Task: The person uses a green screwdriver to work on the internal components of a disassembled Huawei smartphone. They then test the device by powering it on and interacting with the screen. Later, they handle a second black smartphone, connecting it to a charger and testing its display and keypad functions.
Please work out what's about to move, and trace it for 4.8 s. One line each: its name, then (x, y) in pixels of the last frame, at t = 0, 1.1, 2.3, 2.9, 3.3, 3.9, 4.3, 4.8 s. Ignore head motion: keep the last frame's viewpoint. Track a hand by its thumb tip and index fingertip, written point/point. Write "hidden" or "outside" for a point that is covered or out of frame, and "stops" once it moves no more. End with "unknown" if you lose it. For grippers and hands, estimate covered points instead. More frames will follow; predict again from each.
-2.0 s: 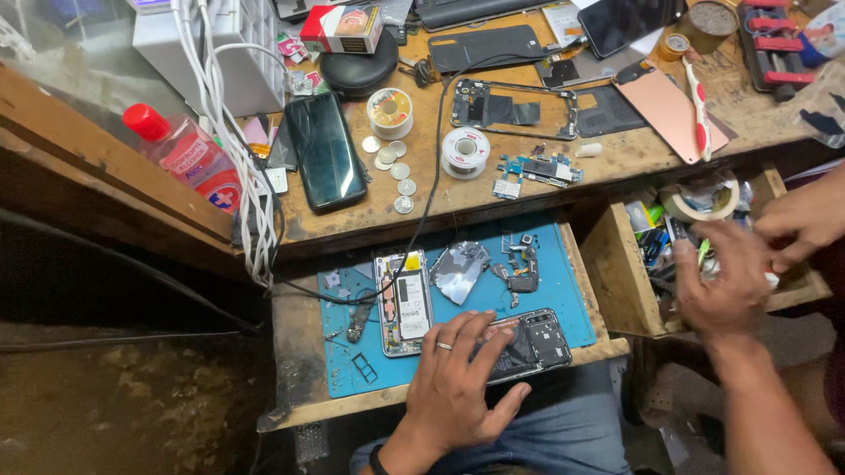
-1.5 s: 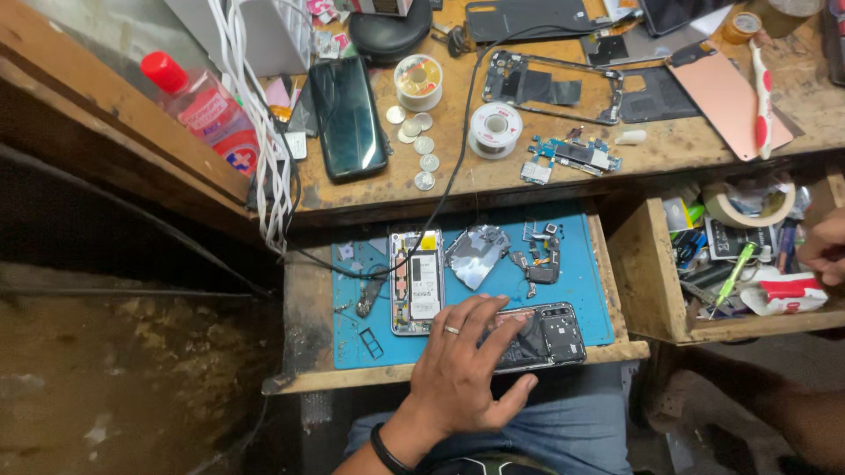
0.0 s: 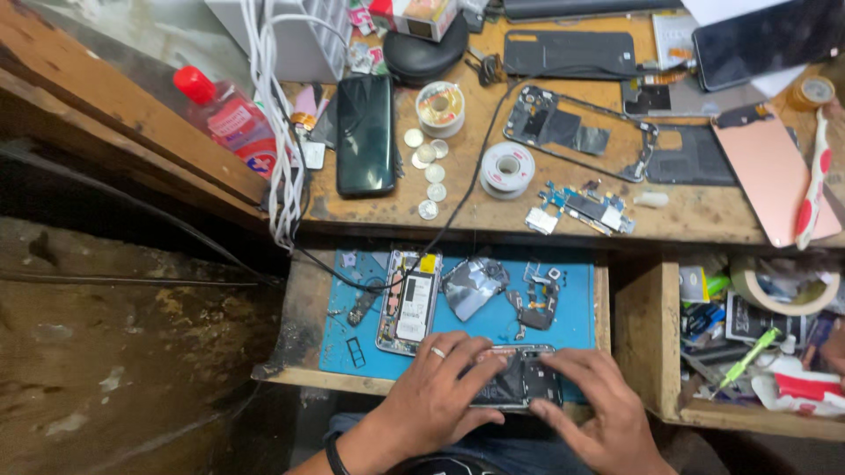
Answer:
left hand: (495, 424)/(501, 361) outside outside outside outside outside outside outside
right hand: (539, 404)/(548, 359) (528, 28)/outside outside outside outside outside outside outside

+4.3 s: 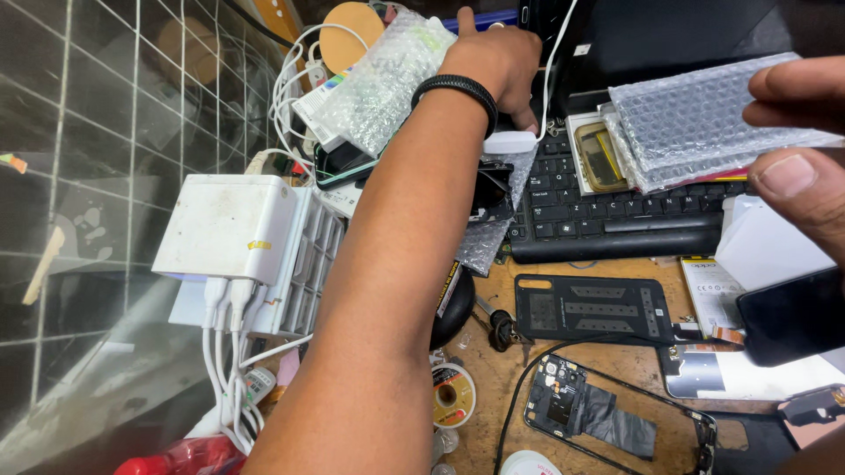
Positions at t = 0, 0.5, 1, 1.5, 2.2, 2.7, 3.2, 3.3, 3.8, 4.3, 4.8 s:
black zippered pouch: (521, 94) (535, 76) (508, 70) (483, 87) (501, 121) (566, 107) stops
left hand: (526, 134)/(520, 68) (515, 86)/(558, 37) (503, 34)/(521, 23) (468, 40)/(482, 25) (521, 88)/(509, 75) (540, 75)/(522, 78) (590, 376)/(589, 349) outside outside outside outside
right hand: (754, 169)/(770, 96) (781, 161)/(786, 87) (781, 145)/(794, 76) (766, 150)/(781, 76) (794, 130)/(784, 75) (801, 132)/(780, 104) (788, 177)/(752, 162) (803, 200)/(761, 185) outside/(740, 453) outside outside

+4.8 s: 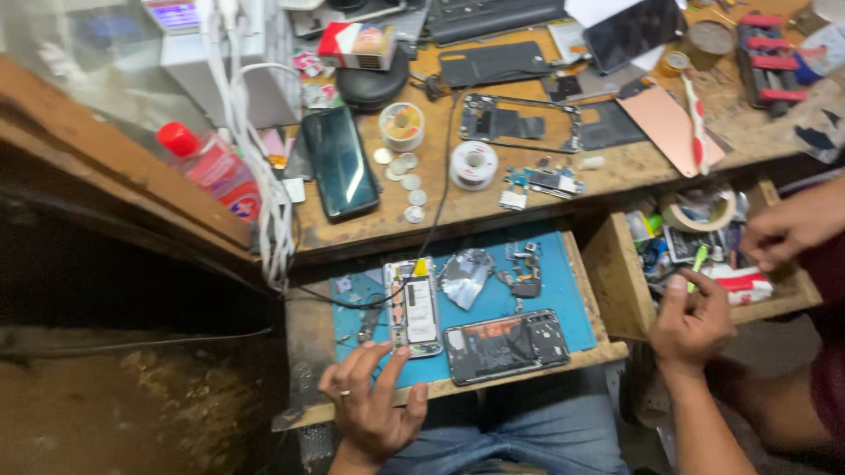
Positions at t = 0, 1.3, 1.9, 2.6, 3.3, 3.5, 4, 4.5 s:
left hand: (421, 382)/(400, 350) (484, 385)/(465, 355) (473, 382)/(456, 360) (503, 389)/(476, 319) (510, 384)/(483, 317) (506, 374)/(483, 311) (504, 372)/(480, 313) (422, 367)/(398, 359)
right hand: (678, 275)/(686, 274) (707, 259)/(667, 279) (644, 257)/(656, 278) (660, 255)/(666, 281) (667, 267)/(667, 268) (601, 314)/(610, 284) (551, 343)/(552, 291) (539, 337)/(535, 295)

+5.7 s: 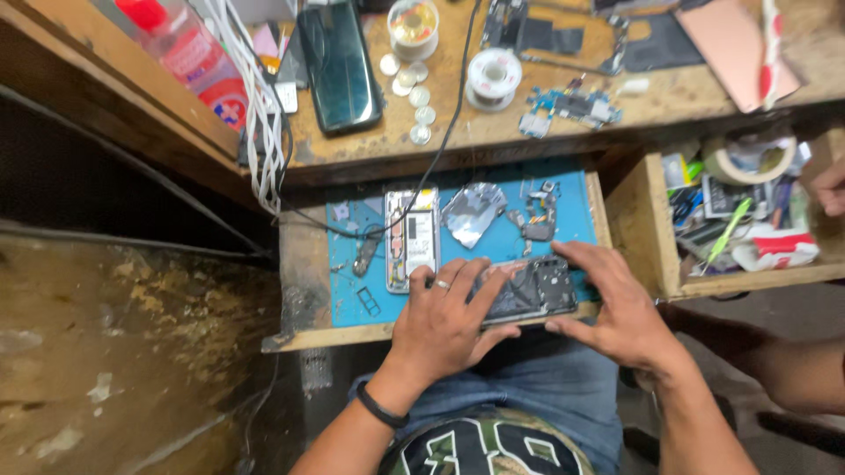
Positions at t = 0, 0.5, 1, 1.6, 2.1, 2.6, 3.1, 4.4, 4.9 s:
disassembled black smartphone: (515, 292) (517, 300) (517, 311) outside outside outside outside outside outside
left hand: (515, 332)/(502, 269) (497, 335)/(519, 270) (502, 331)/(522, 291) (507, 316)/(473, 270) (468, 292)/(472, 280) (461, 297)/(466, 286) (450, 310)/(454, 295) (655, 70)/(661, 23) outside
right hand: (552, 328)/(559, 245) (548, 332)/(550, 254) (554, 338)/(532, 266) (633, 50)/outside outside outside outside (756, 187)/(792, 167) (756, 176)/(784, 156)

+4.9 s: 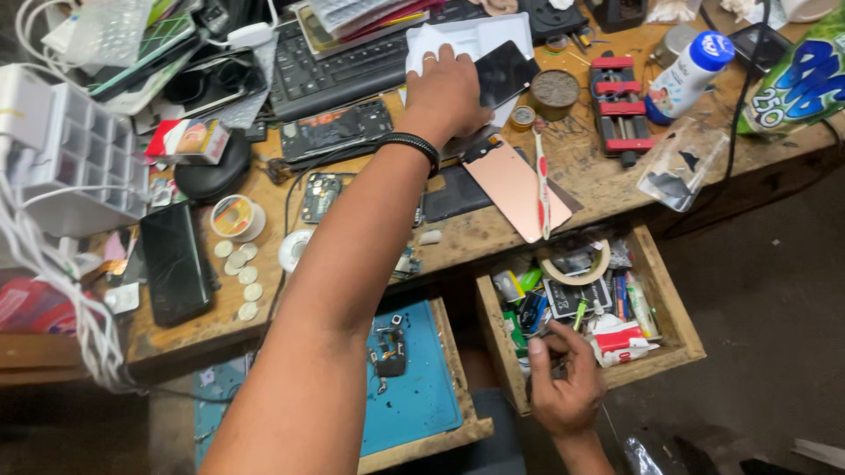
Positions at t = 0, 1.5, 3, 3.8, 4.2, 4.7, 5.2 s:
black smartphone with punch-hole screen: (491, 79) (137, 322) (200, 413) (265, 385) (260, 385) (265, 388) (268, 388)
black charging cable: (280, 277) (264, 403) (179, 426) (208, 410) (206, 408) (203, 406) (199, 405)
left hand: (489, 117)/(462, 71) (85, 360)/(101, 227) outside/(201, 364) (224, 397)/(256, 387) (214, 400)/(259, 384) (220, 411)/(262, 387) (220, 428)/(266, 382)
right hand: (534, 337)/(555, 316) (517, 347)/(531, 338) (210, 448)/(211, 410) (286, 400)/(282, 360) (253, 464)/(264, 385) (249, 474)/(275, 383) outside/(275, 386)

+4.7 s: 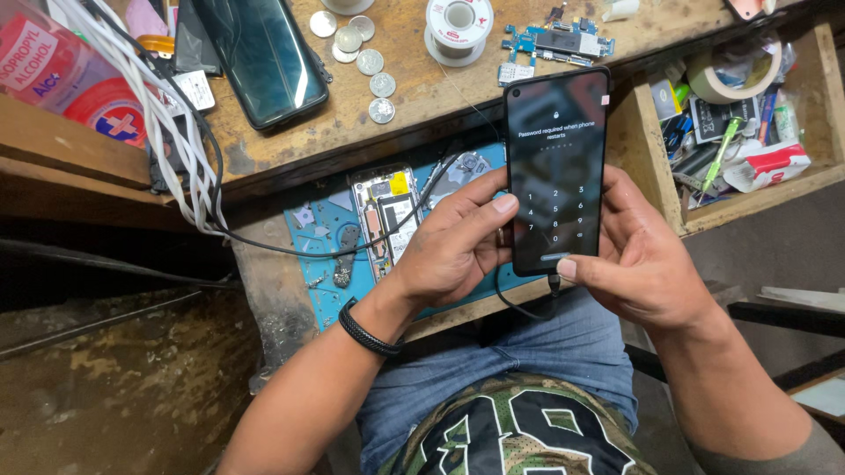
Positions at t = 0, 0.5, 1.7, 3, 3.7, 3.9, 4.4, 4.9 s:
black smartphone with punch-hole screen: (556, 173) (560, 172) (567, 197) (560, 193) stops
left hand: (507, 200)/(545, 174) (513, 218)/(545, 170) (527, 256)/(554, 190) (519, 249)/(545, 184) stops
right hand: (566, 266)/(565, 167) (566, 268)/(568, 170) (629, 182)/(580, 182) (598, 242)/(563, 189) (586, 243)/(558, 189) (606, 242)/(558, 190) (566, 279)/(559, 184) (577, 284)/(559, 196)

